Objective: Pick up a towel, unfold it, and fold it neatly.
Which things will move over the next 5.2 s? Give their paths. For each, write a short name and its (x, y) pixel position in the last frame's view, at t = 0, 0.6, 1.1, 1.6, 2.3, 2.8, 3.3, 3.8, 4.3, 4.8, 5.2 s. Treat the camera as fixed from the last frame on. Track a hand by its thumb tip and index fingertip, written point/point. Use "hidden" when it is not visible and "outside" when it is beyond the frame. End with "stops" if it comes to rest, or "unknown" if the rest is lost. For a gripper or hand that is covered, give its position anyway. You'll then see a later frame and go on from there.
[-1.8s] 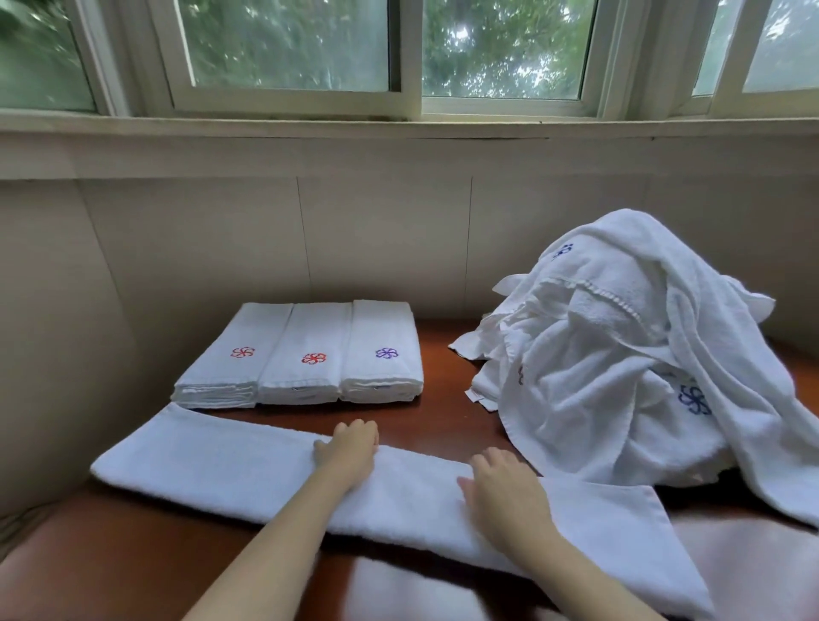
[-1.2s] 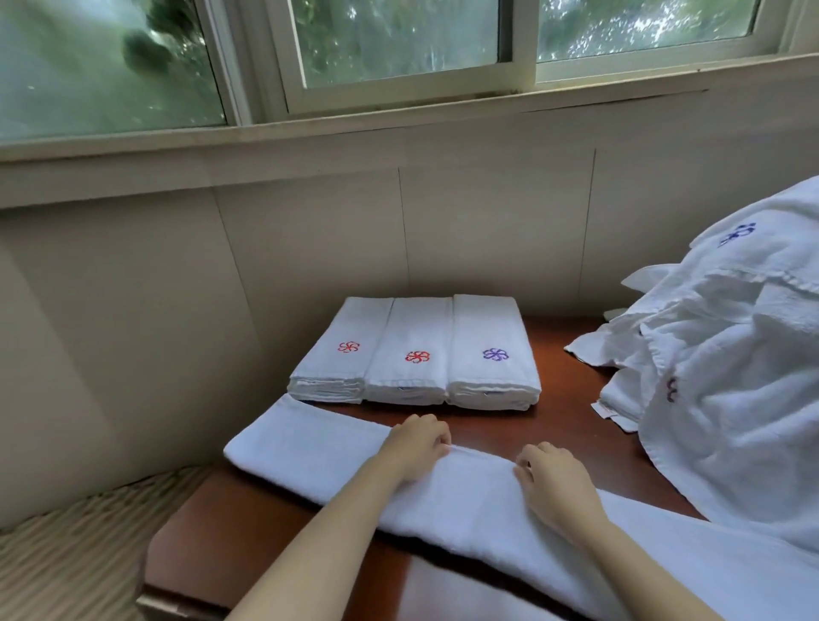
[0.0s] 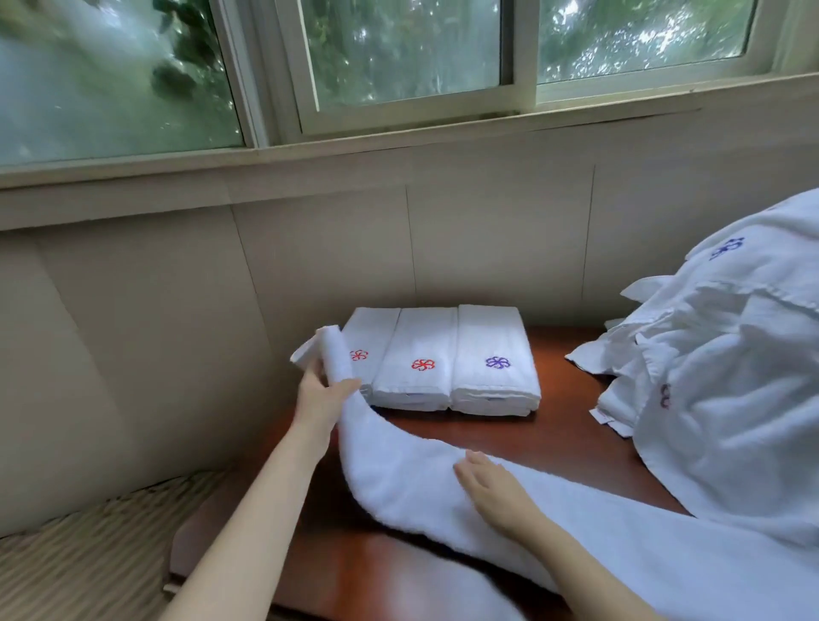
white towel with red flower emblem: (467, 499) (599, 532) (708, 576) (701, 576) (522, 434) (509, 499) (503, 501) (513, 504) (514, 514) (537, 546) (436, 451)
left hand: (361, 379)/(343, 353) (489, 468)/(487, 444) (529, 492)/(474, 475) (536, 501)/(499, 505) (478, 428)/(434, 398) (460, 477)/(439, 499) (398, 470)/(368, 466) (451, 532)/(436, 542) (478, 492)/(453, 445) (513, 519)/(501, 456) (408, 414)/(414, 379)
right hand: (457, 456)/(461, 469) (657, 505)/(647, 496) outside outside (538, 410)/(520, 401) (588, 467)/(604, 455) (558, 471)/(604, 444) (462, 518)/(461, 476) (579, 432)/(588, 433) (585, 487)/(593, 449) (494, 377)/(494, 327)

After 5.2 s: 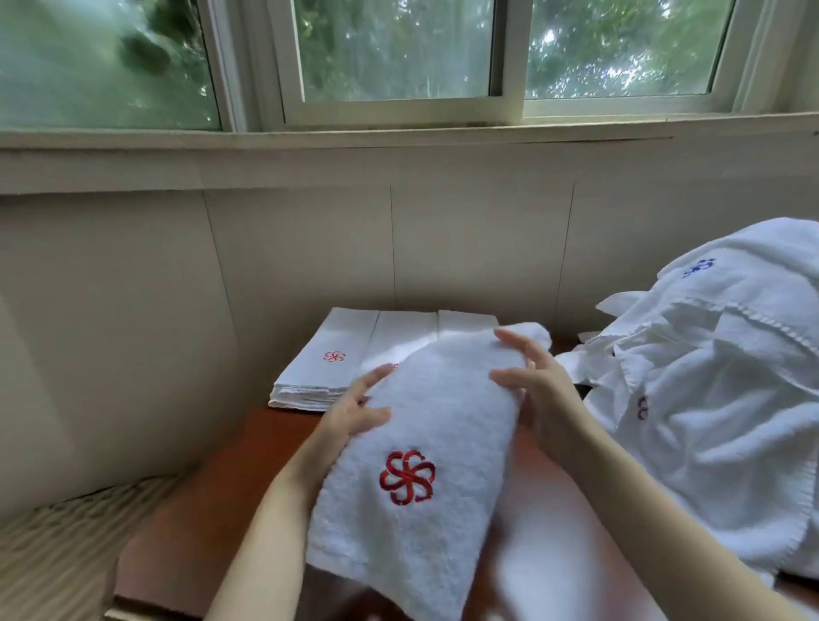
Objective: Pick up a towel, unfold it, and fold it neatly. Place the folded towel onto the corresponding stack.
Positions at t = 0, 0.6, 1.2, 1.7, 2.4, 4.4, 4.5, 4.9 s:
white towel with red flower emblem: (429, 455) (336, 335) (327, 340) (323, 336) (331, 336) stops
white towel with red flower emblem and tag: hidden hidden hidden hidden hidden outside (705, 559) (544, 530)
left hand: (393, 416)/(400, 380) (312, 351)/(305, 359) (305, 360)/(279, 344) (357, 374)/(327, 339) (359, 406)/(363, 378) unknown
right hand: (486, 379)/(487, 328) (362, 339)/(369, 340) (362, 347)/(358, 349) (330, 342)/(347, 332) (450, 379)/(440, 368) (545, 514)/(562, 553) (521, 526)/(527, 553) (477, 425)/(472, 364)

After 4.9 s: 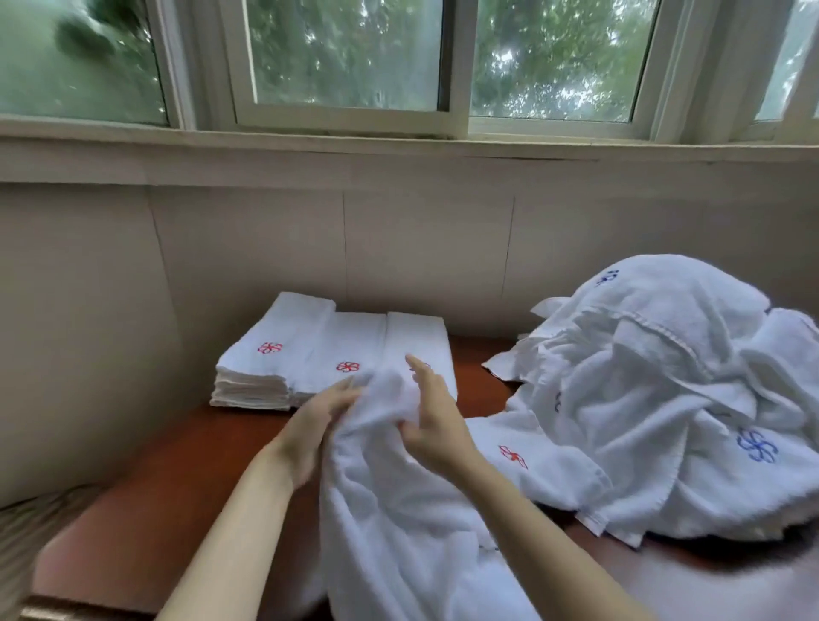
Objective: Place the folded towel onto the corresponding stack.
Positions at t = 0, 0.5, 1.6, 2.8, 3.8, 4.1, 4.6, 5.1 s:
white towel with red flower emblem and tag: (416, 493) (378, 328) (374, 545) (367, 531) (338, 508) (343, 516) (351, 526) (363, 539)
left hand: (376, 390)/(394, 382) (240, 249)/(265, 237) (319, 493)/(318, 479) (234, 445)/(242, 408) (181, 465)/(177, 435) (137, 502)/(156, 491) (374, 448)/(377, 434) (392, 462)/(388, 438)
right hand: (402, 417)/(400, 361) (488, 214)/(499, 202) (588, 512)/(589, 527) (488, 450)/(480, 446) (482, 477)/(478, 465) (510, 493)/(498, 475) (508, 493)/(498, 442) (503, 525)/(500, 537)

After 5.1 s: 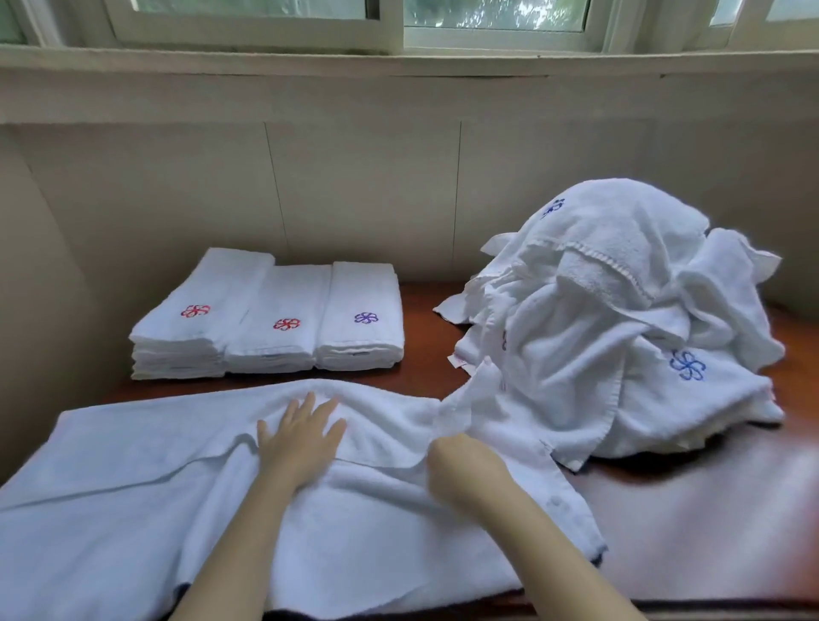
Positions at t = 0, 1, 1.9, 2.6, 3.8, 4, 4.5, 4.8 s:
white towel with red flower emblem and tag: (307, 499) (308, 491) (349, 471) (319, 488) (331, 464) (320, 455) (294, 417) (296, 420)
left hand: (338, 419)/(334, 395) (333, 431)/(321, 406) (340, 419)/(330, 395) (207, 444)/(193, 430) outside/(17, 562) outside (61, 409)/(55, 424) (66, 409)/(57, 392)
right hand: (448, 469)/(444, 482) (559, 425)/(563, 423) (545, 363)/(561, 350) (508, 393)/(505, 357) (279, 530)/(250, 510) (326, 490)/(325, 490) (352, 374)/(361, 379) (349, 372)/(362, 371)

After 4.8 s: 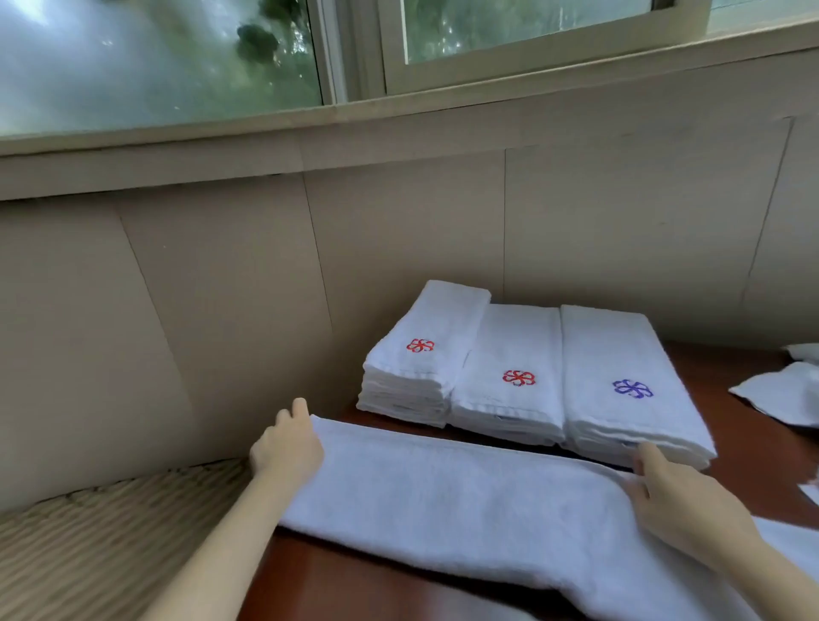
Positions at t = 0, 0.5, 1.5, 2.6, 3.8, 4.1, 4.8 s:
white towel with red flower emblem and tag: (537, 519) (585, 558) outside outside outside outside outside
left hand: (307, 429)/(303, 409) (531, 493)/(522, 452) (593, 510)/(574, 527) (501, 535)/(490, 474) (463, 526)/(445, 482) (398, 532)/(349, 501) outside/(695, 531)
right hand: (617, 467)/(638, 471) outside outside (641, 605)/(637, 525) outside/(778, 620) outside outside

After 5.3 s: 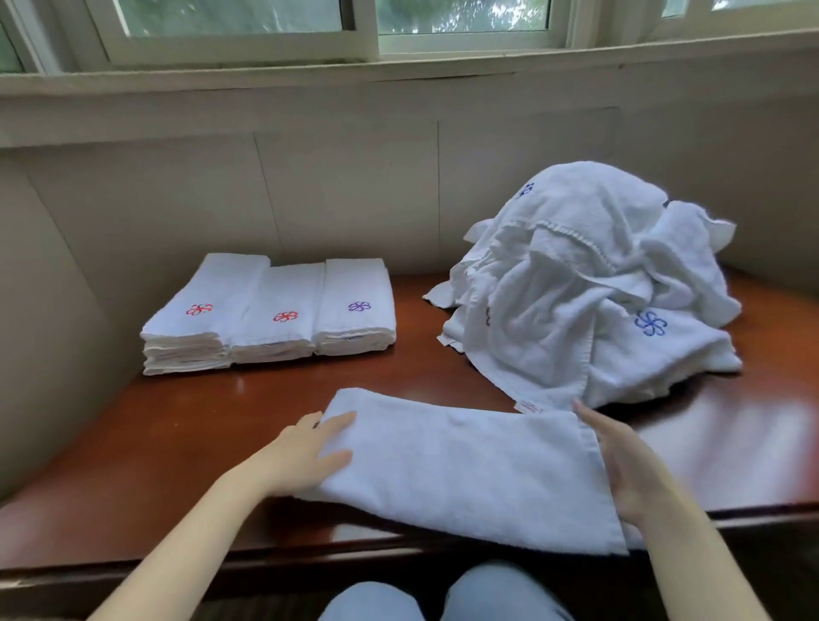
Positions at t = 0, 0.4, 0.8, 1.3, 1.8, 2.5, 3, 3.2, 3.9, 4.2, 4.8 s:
white towel with red flower emblem and tag: (461, 467) (474, 455) (473, 458) (480, 463) (460, 425) (364, 425) (343, 434) (342, 431) (348, 432) (329, 427) (286, 295)
left hand: (350, 450)/(355, 410) (359, 423)/(330, 398) (362, 419)/(352, 439) (375, 432)/(347, 445) (379, 356)/(377, 360) (346, 413)/(336, 404) (312, 428)/(312, 430) (290, 420)/(268, 433) (296, 426)/(309, 389) (289, 412)/(313, 386) (258, 311)/(242, 300)
right hand: (557, 409)/(529, 431) (584, 398)/(592, 416) (606, 450)/(601, 448) (635, 453)/(636, 434) (449, 436)/(454, 383) (470, 369)/(482, 370) (383, 396)/(389, 377) (382, 396)/(390, 374) (393, 415)/(404, 391) (386, 388)/(392, 350) (312, 293)/(326, 287)

